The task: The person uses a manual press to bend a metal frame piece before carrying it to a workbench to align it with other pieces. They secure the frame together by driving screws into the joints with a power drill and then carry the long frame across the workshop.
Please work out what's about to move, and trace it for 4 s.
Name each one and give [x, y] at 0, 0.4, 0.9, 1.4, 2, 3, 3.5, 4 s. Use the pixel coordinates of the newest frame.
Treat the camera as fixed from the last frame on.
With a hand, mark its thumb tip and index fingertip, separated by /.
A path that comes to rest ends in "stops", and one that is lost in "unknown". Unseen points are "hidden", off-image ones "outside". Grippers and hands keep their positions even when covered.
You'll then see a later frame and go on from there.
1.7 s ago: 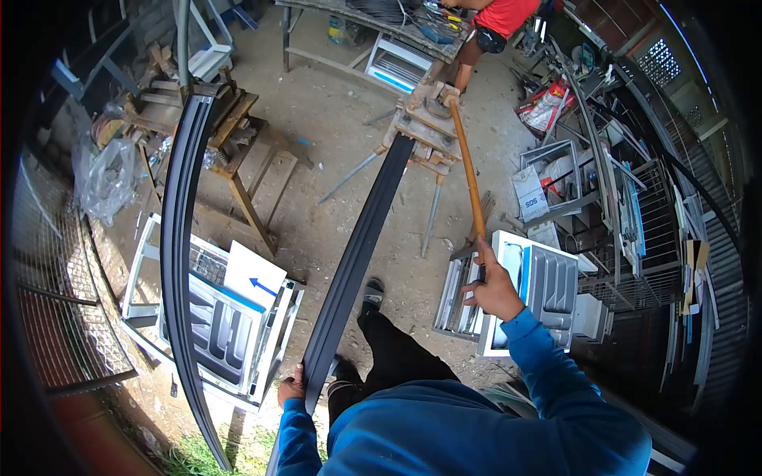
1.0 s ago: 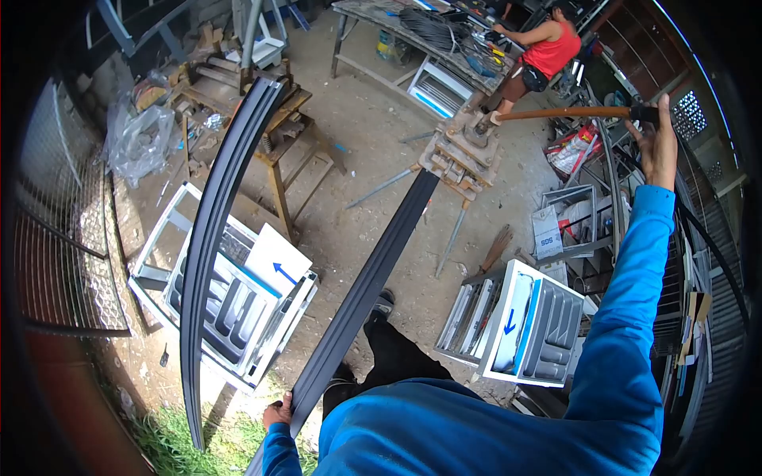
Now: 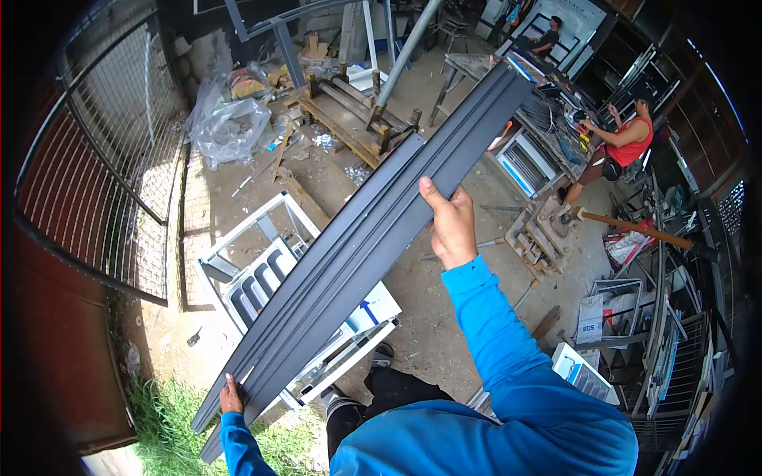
orange press lever with black grip: [643, 230] [643, 230] [643, 230] [643, 230] [643, 230] [643, 230] [643, 230] [614, 184]
black aluminium profile with peeling orange tape: [375, 250] [337, 254] [329, 259] [333, 268] [387, 274] [639, 155] [708, 168] hidden
black aluminium profile with orange tape: [312, 259] [326, 251] [325, 257] [327, 265] [376, 265] [662, 151] [717, 164] hidden
left hand: [226, 374]/[238, 390] [213, 351]/[222, 366] [224, 354]/[231, 361] [225, 344]/[230, 348] [233, 392]/[235, 378] [551, 410]/[506, 367] [675, 258]/[644, 203] [684, 194]/[655, 153]
right hand: [427, 179]/[427, 171] [358, 213]/[395, 198] [351, 222]/[401, 217] [355, 228]/[374, 224] [396, 260]/[419, 255] [579, 362]/[568, 344] [618, 294]/[618, 284] [593, 190]/[618, 159]

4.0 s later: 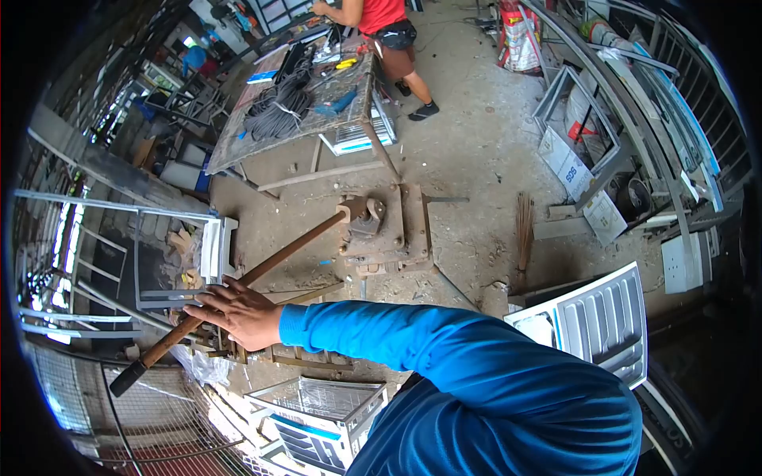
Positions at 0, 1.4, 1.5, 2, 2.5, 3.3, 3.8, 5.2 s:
orange press lever with black grip: [232, 289] [319, 70] [319, 70] hidden hidden hidden hidden hidden
left hand: [150, 441]/[141, 415] [282, 13]/[241, 62] outside/[269, 34] outside/[352, 5] outside outside outside outside
right hand: [232, 336]/[188, 304] [386, 84]/[382, 85] [412, 71]/[407, 71] [486, 69]/[480, 69] [485, 40]/[483, 41] outside outside outside

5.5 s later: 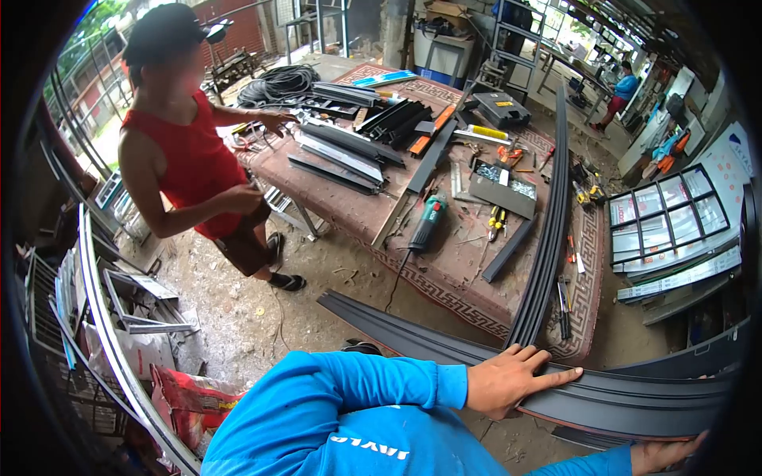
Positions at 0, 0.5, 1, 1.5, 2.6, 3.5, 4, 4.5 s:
black aluminium profile with peeling orange tape: [560, 390] [550, 374] [583, 419] [577, 406] [576, 374] [489, 275] [460, 214] [446, 240]
black aluminium profile with orange tape: [560, 383] [552, 364] [573, 417] [568, 401] [565, 375] [488, 271] [459, 218] [448, 237]
wide black ribbed aluminium track: [555, 220] [555, 220] [555, 220] [577, 241] [577, 225] [561, 206] [560, 193] [560, 177]
left hand: [512, 407]/[578, 366] [569, 405]/[627, 385] [524, 443]/[584, 418] [517, 435]/[570, 413] [518, 414]/[565, 389] [505, 338]/[553, 323] [428, 229]/[457, 216] [326, 176]/[355, 157]

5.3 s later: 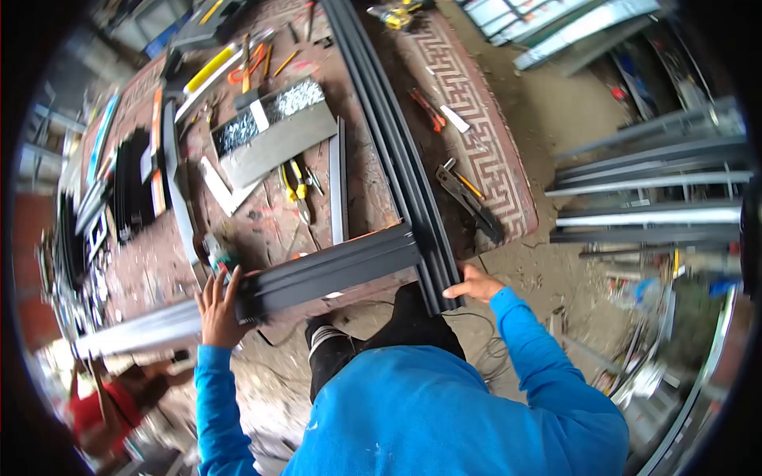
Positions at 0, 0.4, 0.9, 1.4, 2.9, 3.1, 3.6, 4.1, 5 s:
black aluminium profile with peeling orange tape: [262, 294] [277, 306] [104, 191] stops
black aluminium profile with orange tape: [262, 297] [279, 310] [269, 346] [269, 346] [269, 346] [262, 342] [264, 363] [265, 400] [326, 408]
wide black ribbed aluminium track: [381, 125] [391, 140] [391, 145] [380, 144] [529, 105] [534, 3] outside stops
left hand: [255, 327]/[237, 267] [329, 318]/[313, 265] [439, 301]/[412, 296] [432, 290]/[414, 290] [444, 354]/[390, 341] [338, 307]/[339, 316] [366, 291]/[360, 290] [237, 398]/[242, 364] [322, 452]/[295, 392]
right hand: [447, 294]/[438, 267] [448, 294]/[450, 276] [445, 297]/[464, 275] [670, 311]/[647, 330] [662, 133]/[607, 123] unknown

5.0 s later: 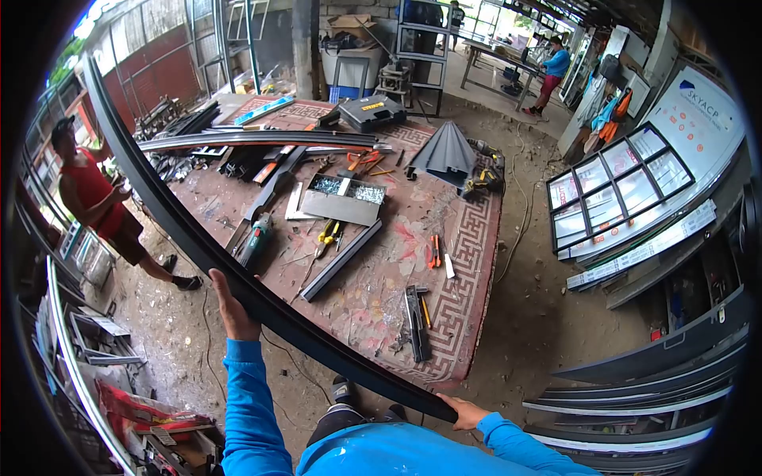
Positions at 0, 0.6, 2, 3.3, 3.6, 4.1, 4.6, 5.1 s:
black aluminium profile with orange tape: [232, 280] [177, 267] [285, 306] [249, 285] [256, 297] [262, 299] stops
wide black ribbed aluminium track: [445, 155] [445, 155] [445, 155] [409, 248] [403, 275] [388, 262] [376, 265] [373, 269]
left hand: [209, 273]/[232, 261] [151, 251]/[171, 230] [217, 286]/[213, 261] [233, 282]/[248, 272] [241, 292]/[255, 285] [246, 294]/[264, 286] stops
right hand: [451, 429]/[437, 394] [408, 391]/[396, 364] [545, 376]/[536, 369] [400, 235]/[417, 216] [397, 261]/[412, 241] [386, 236]/[393, 232] [371, 250]/[392, 234] [364, 251]/[387, 235]

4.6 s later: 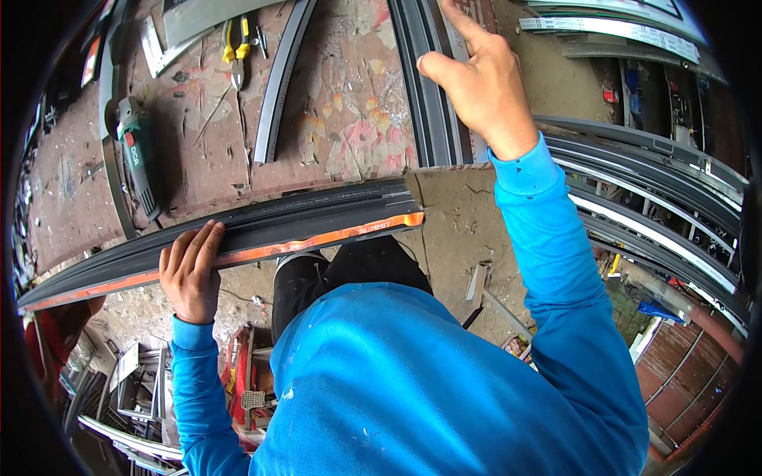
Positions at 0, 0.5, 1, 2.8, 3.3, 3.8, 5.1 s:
black aluminium profile with orange tape: [226, 243] [231, 242] [221, 249] [133, 305] stops
wide black ribbed aluminium track: [429, 71] [420, 79] [420, 68] hidden [641, 86] hidden hidden
right hand: [436, 50]/[450, 5] [408, 52]/[435, 6] [414, 63]/[441, 16] unknown

